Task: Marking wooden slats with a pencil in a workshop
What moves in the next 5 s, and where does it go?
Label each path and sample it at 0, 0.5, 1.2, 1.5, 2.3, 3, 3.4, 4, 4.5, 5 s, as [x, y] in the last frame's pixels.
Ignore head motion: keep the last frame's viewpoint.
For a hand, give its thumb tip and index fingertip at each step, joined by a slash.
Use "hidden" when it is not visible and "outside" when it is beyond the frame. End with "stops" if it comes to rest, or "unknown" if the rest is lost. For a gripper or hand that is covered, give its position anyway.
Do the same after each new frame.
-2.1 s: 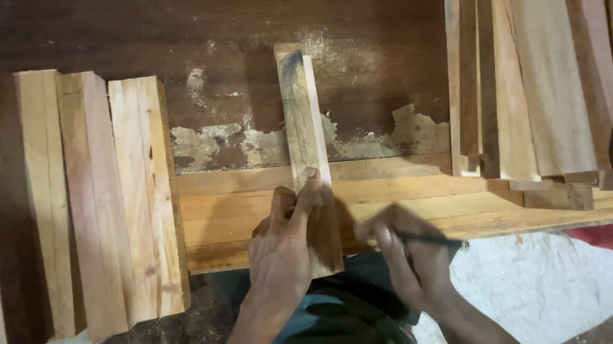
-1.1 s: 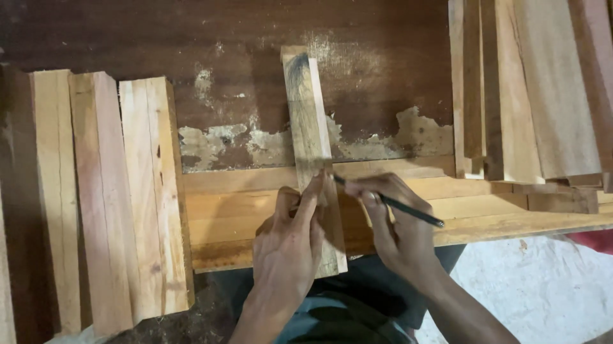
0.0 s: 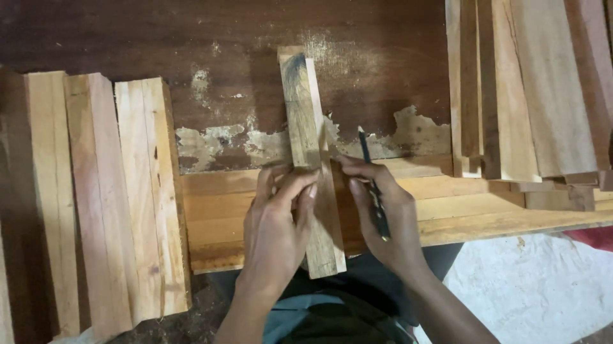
dark green pencil: [374, 183] [359, 206] [385, 191] [374, 188] [370, 175] [382, 191] [396, 270] [352, 210] [352, 234] [368, 165]
wooden template slat with dark stain and end stop: [306, 161] [309, 193] [315, 219] [314, 218] [315, 221] [316, 222] [312, 217] [313, 221] [314, 245] [314, 243]
pinkish wooden slat with brown streaks: [325, 164] [328, 194] [334, 220] [333, 219] [334, 222] [335, 223] [330, 219] [332, 222] [332, 247] [332, 245]
left hand: [310, 190]/[318, 176] [319, 210]/[315, 185] [314, 215]/[315, 186] [316, 215]/[316, 184] [318, 212]/[316, 183] [314, 221]/[316, 186] [312, 215]/[317, 182] [316, 214]/[316, 182] [308, 201]/[312, 167] [305, 189]/[308, 175]
right hand: [354, 184]/[344, 171] [362, 246]/[336, 199] [366, 185]/[347, 168] [356, 183]/[337, 171] [351, 170]/[337, 161] [363, 184]/[343, 174] [371, 260]/[350, 254] [352, 227]/[333, 186] [345, 254]/[336, 215] [351, 157]/[336, 145]

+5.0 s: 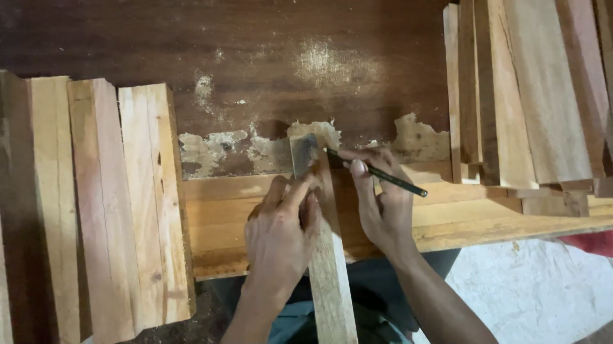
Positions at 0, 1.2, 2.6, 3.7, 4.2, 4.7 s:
dark green pencil: [375, 172] [370, 160] [376, 195] [392, 244] [373, 241] [375, 246]
wooden template slat with dark stain and end stop: [320, 248] [321, 247] [320, 248] [281, 230] [280, 228] [278, 215]
left hand: [311, 195]/[314, 181] [316, 197]/[314, 173] [312, 200]/[315, 174] [277, 181]/[287, 150] [291, 188]/[281, 166] [342, 235]/[326, 190]
right hand: [359, 164]/[343, 151] [354, 151]/[338, 141] [352, 185]/[335, 177] [379, 235]/[361, 220] [357, 240]/[348, 218] [348, 250]/[347, 223]

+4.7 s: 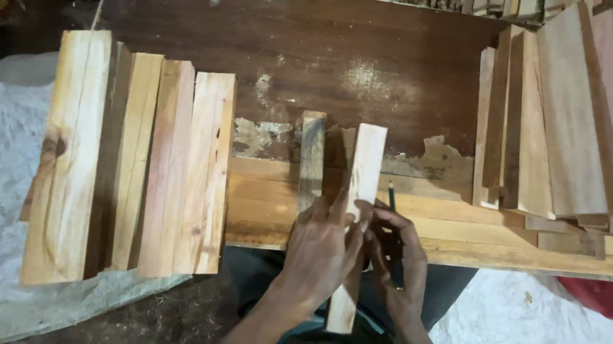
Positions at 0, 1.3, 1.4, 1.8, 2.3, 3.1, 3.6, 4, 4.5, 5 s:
dark green pencil: [396, 236] [157, 137] [160, 136] [171, 135] [227, 152] [591, 229] outside outside outside [428, 240]
pinkish wooden slat with brown streaks: [356, 227] [132, 160] [133, 159] [135, 174] [130, 163] stops
pale cream wooden slat: [573, 115] [573, 115] [573, 115] [573, 115] [573, 115] [573, 115] [576, 96] [565, 97] [521, 93] [371, 151]
left hand: [366, 224]/[358, 182] [144, 168]/[132, 138] [157, 189]/[142, 154] [153, 206]/[134, 166] [206, 184]/[205, 150] [538, 229]/[542, 195] [604, 191]/[600, 166] [612, 170]/[593, 152] [570, 172]/[567, 139] [382, 196]/[366, 154]
right hand: [370, 237]/[373, 213] [126, 160]/[135, 128] [121, 154]/[136, 131] [134, 150]/[143, 123] [203, 146]/[198, 136] [594, 205]/[560, 180] outside outside [594, 197]/[584, 188] [399, 227]/[404, 208]

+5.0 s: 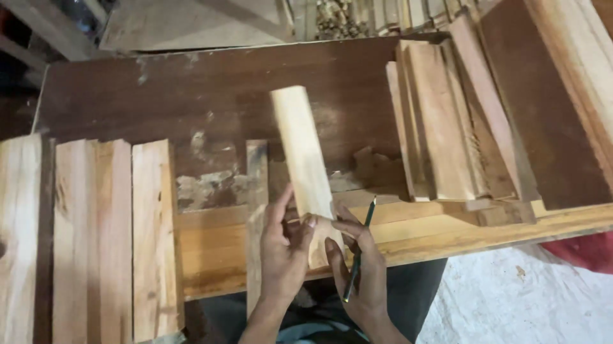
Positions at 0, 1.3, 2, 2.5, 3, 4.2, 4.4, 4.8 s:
dark green pencil: [360, 249] [318, 226] [327, 239] [327, 236] [328, 233] [345, 231] [347, 231] [341, 226]
wooden template slat with dark stain and end stop: [256, 234] [257, 233] [276, 212] [279, 210] [281, 209] [278, 202] [278, 199] [268, 192]
pale cream wooden slat: [307, 177] [303, 199] [304, 213] [305, 213] [305, 213] [311, 202] [312, 199] [302, 193]
left hand: [313, 219]/[291, 184] [271, 236]/[249, 206] [289, 215]/[264, 182] [293, 214]/[268, 180] [291, 222]/[261, 183] [286, 225]/[261, 197] [286, 219]/[279, 189] [274, 215]/[267, 184]
right hand: [335, 243]/[331, 225] [298, 244]/[295, 211] [320, 256]/[303, 229] [307, 243]/[302, 227] [308, 241]/[305, 222] [315, 229]/[326, 221] [319, 229]/[331, 220] [329, 216]/[321, 203]

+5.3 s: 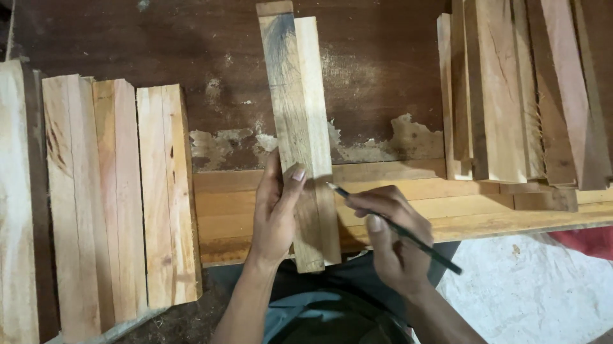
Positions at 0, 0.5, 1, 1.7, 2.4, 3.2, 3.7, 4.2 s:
dark green pencil: [395, 227] [366, 256] [371, 216] [392, 256] [391, 244] [358, 234] [381, 222] [384, 281]
wooden template slat with dark stain and end stop: [293, 141] [278, 111] [283, 120] [276, 120] [279, 143] [286, 186] [301, 199] [285, 184]
pale cream wooden slat: [319, 141] [305, 113] [311, 119] [305, 123] [307, 145] [314, 183] [327, 199] [313, 183]
left hand: [298, 173]/[291, 136] [282, 158]/[268, 116] [301, 169]/[280, 124] [285, 168]/[278, 127] [290, 190]/[286, 157] [285, 179]/[289, 167] [301, 188]/[305, 165] [285, 175]/[290, 161]
right hand: [372, 216]/[354, 205] [343, 238]/[329, 226] [350, 195]/[323, 181] [363, 237]/[343, 222] [372, 227]/[359, 210] [335, 238]/[342, 205] [355, 209]/[341, 192] [354, 269]/[335, 261]

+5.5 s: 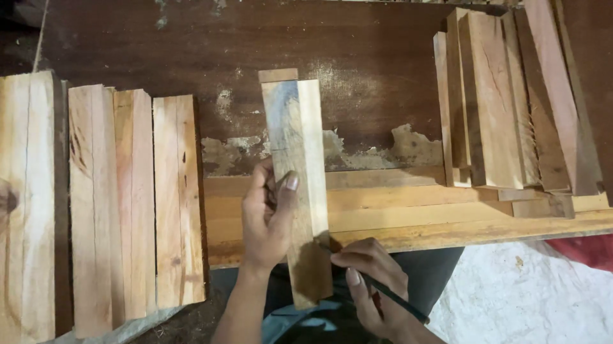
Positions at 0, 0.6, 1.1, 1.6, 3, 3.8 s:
dark green pencil: [375, 284] [381, 275] [369, 227] [356, 240] [398, 243] [397, 248]
wooden template slat with dark stain and end stop: [292, 189] [296, 195] [308, 205] [305, 224] [314, 233] [307, 226]
pale cream wooden slat: [317, 189] [321, 193] [333, 203] [328, 221] [337, 230] [331, 223]
left hand: [294, 183]/[295, 171] [296, 184]/[298, 173] [309, 200]/[311, 180] [290, 171]/[298, 172] [306, 176]/[310, 172] [296, 172]/[301, 166]
right hand: [352, 268]/[333, 259] [355, 260]/[336, 251] [342, 233]/[345, 200] [318, 253]/[336, 222] [377, 229]/[357, 221] [375, 234]/[356, 224]

